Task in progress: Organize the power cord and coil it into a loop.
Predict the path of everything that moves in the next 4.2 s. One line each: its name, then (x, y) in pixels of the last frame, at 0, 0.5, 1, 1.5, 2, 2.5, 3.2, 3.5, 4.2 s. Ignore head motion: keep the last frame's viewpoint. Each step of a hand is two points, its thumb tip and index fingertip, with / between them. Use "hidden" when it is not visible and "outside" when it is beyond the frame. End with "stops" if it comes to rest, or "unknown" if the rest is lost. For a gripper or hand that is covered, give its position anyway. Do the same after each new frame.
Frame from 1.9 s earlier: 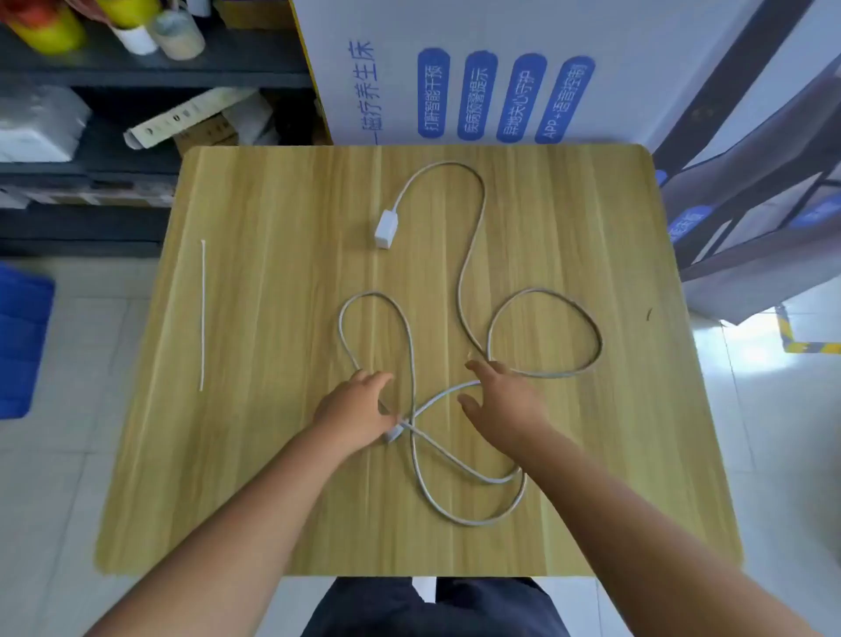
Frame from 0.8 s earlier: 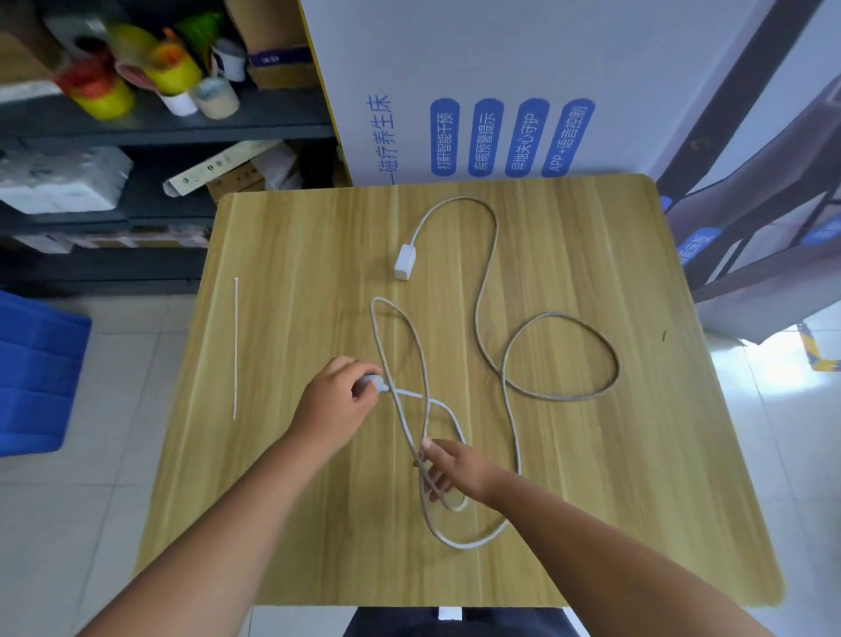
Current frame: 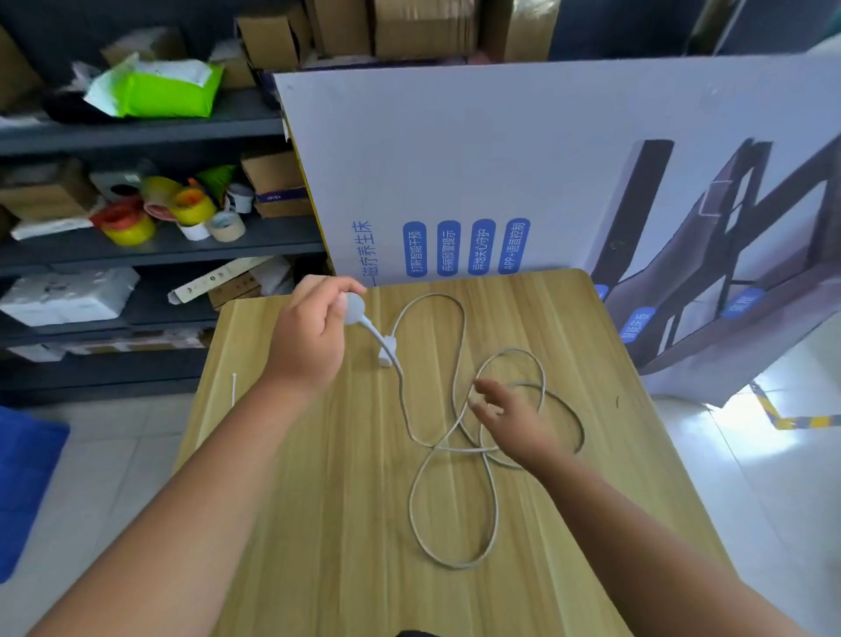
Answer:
grey power cord with white plug and socket: (453, 427) (459, 407) (504, 359) (470, 384) (476, 389) (542, 306) (512, 294) (510, 286) (580, 247)
left hand: (334, 295)/(359, 292) (372, 212)/(341, 146) (481, 406)/(487, 425) (439, 301)/(402, 248) (414, 279)/(437, 261) (438, 293)/(460, 318) (484, 259)/(488, 195) (498, 284)/(535, 223) (502, 393)/(510, 398)
right hand: (469, 403)/(478, 383) (442, 259)/(433, 293) (564, 89)/(538, 82) (512, 279)/(484, 275) (459, 297)/(436, 317) (645, 114)/(612, 154) (481, 224)/(484, 247) (465, 217)/(476, 227) (616, 91)/(603, 117)

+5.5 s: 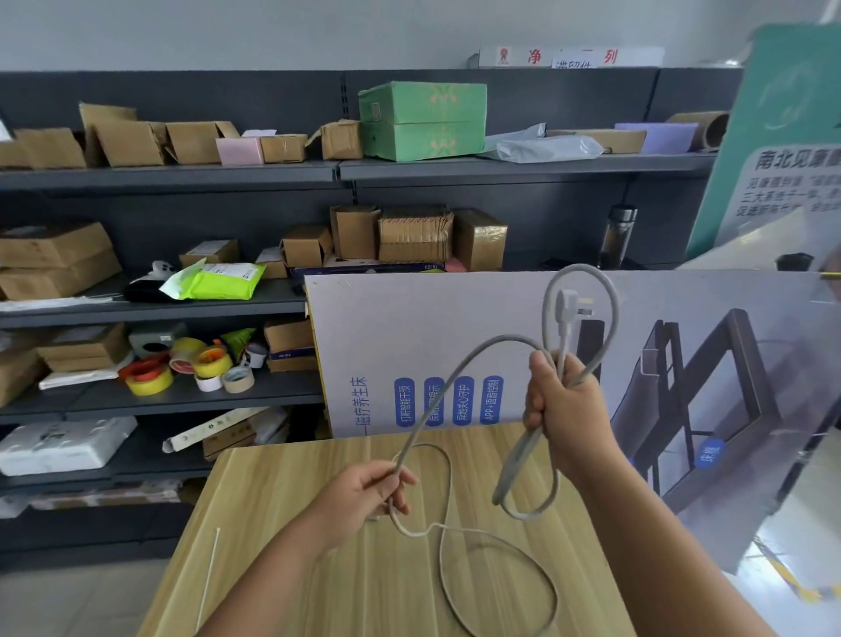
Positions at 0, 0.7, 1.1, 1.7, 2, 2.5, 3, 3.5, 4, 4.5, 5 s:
grey power cord with white plug and socket: (539, 414) (475, 465) (490, 439) (600, 419) (489, 461) (462, 474) (550, 414) (484, 464) (507, 449) (616, 410) (468, 486)
left hand: (393, 479)/(412, 487) (457, 452)/(459, 389) (472, 524)/(495, 487) (366, 515)/(383, 509) (424, 461)/(421, 455) (435, 393)/(399, 384) (418, 515)/(427, 532) (460, 458)/(472, 477) (461, 513)/(465, 512) (364, 540)/(371, 534) (432, 435)/(411, 432)
right hand: (533, 356)/(529, 368) (438, 443)/(447, 455) (458, 397)/(459, 423) (593, 367)/(595, 390) (470, 440)/(468, 451) (430, 447)/(449, 452) (533, 361)/(542, 384) (452, 424)/(446, 432) (492, 397)/(499, 423) (599, 359)/(610, 386) (444, 441)/(445, 462)

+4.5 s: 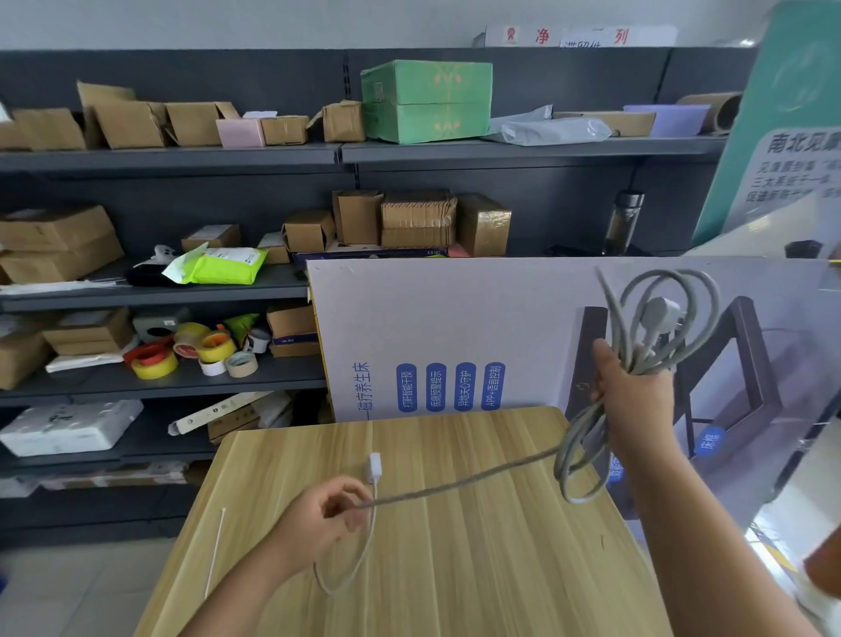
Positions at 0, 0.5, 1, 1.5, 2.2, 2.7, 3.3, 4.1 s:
grey power cord with white plug and socket: (618, 394) (468, 467) (488, 457) (580, 399) (482, 438) (569, 389) (536, 416) (469, 455)
left hand: (365, 519)/(372, 513) (433, 417)/(412, 414) (430, 404)/(415, 413) (377, 478)/(396, 485) (459, 454)/(462, 452) (396, 524)/(403, 524) (393, 454)/(401, 449) (428, 410)/(398, 413)
right hand: (602, 343)/(612, 369) (445, 423)/(446, 443) (455, 425)/(469, 424) (555, 360)/(573, 375) (450, 412)/(464, 409) (542, 354)/(562, 366) (501, 397)/(527, 413) (438, 440)/(446, 427)

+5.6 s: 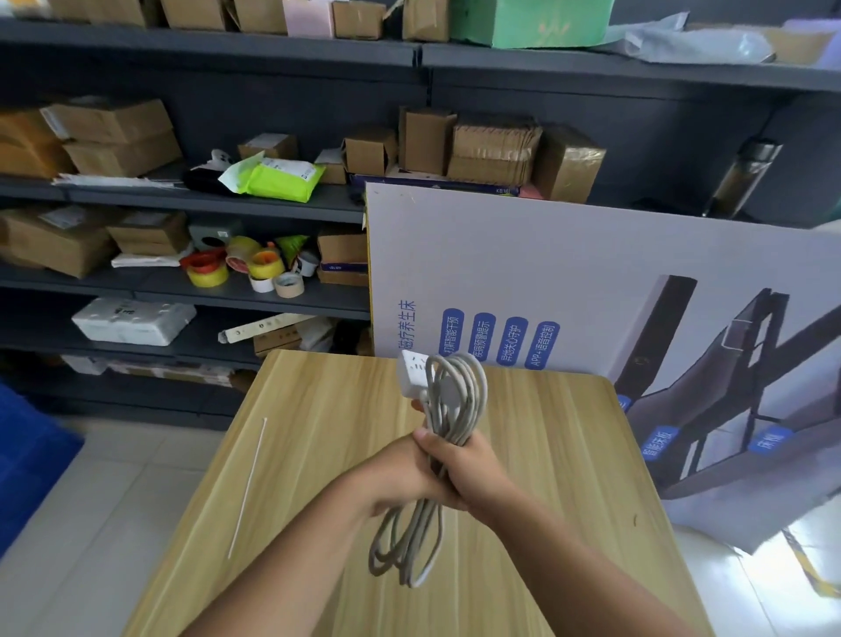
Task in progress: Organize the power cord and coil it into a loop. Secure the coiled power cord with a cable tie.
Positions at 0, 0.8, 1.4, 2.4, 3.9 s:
grey power cord with white plug and socket: (434, 466) (190, 488) (148, 516) (252, 463) (560, 469)
white cable tie: (247, 487) (247, 487) (247, 487) (292, 410) hidden
left hand: (460, 504)/(482, 465) (226, 459)/(209, 495) (181, 494)/(163, 518) (281, 447)/(274, 455) (579, 498)/(575, 367)
right hand: (415, 432)/(413, 410) (270, 476)/(263, 469) (256, 434)/(269, 435) (295, 412)/(296, 424) (569, 442)/(550, 438)

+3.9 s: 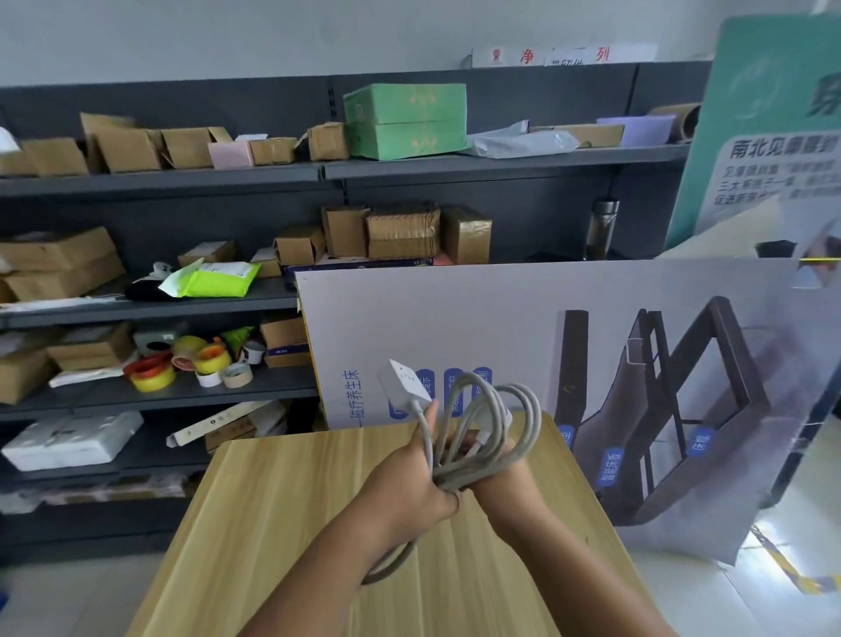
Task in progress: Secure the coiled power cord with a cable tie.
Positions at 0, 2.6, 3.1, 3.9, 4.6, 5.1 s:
grey power cord with white plug and socket: (440, 473) hidden (352, 467) (349, 461) (360, 491) (365, 488)
white cable tie: hidden (443, 489) (345, 467) (389, 427) (396, 445) (402, 446)
right hand: (453, 453)/(437, 452) (375, 444)/(368, 415) (357, 472)/(357, 480) (455, 428)/(441, 439) (424, 461)/(440, 444) (421, 464)/(433, 456)

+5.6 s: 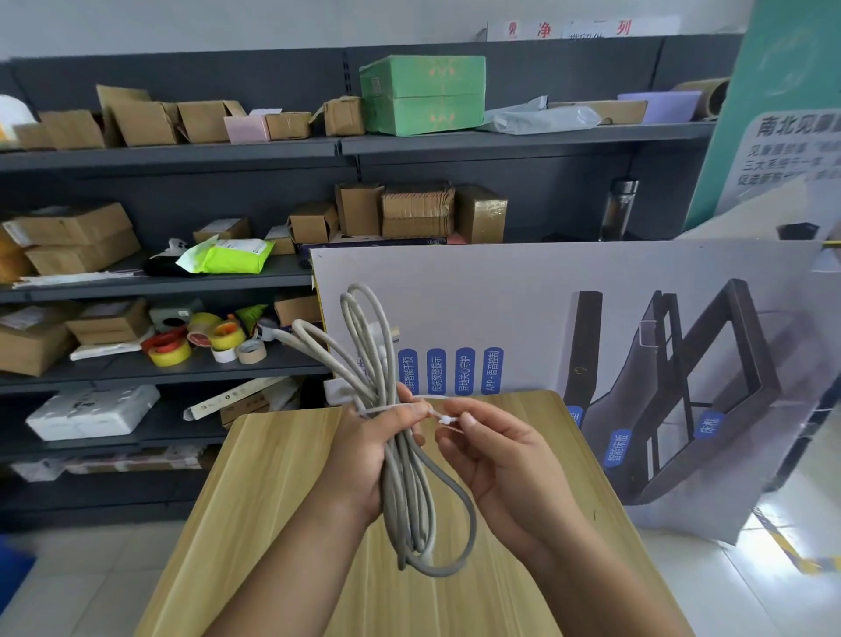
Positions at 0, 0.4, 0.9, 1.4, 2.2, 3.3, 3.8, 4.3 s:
grey power cord with white plug and socket: (392, 431) (401, 417) (391, 410) (375, 402) (398, 423) (379, 418) (382, 419) (395, 418)
white cable tie: (431, 406) (438, 409) (433, 399) (424, 398) (430, 415) (415, 409) (443, 403) (459, 382)
left hand: (425, 409)/(417, 396) (438, 405)/(435, 399) (428, 403)/(428, 402) (411, 392)/(411, 397) (430, 430)/(427, 391) (413, 406)/(398, 384) (415, 409)/(407, 381) (424, 378)/(420, 372)
right hand: (455, 419)/(437, 408) (459, 423)/(462, 408) (458, 410)/(460, 439) (467, 427)/(487, 453) (458, 400)/(459, 412) (450, 412)/(461, 428) (507, 398)/(515, 413) (514, 377)/(528, 392)

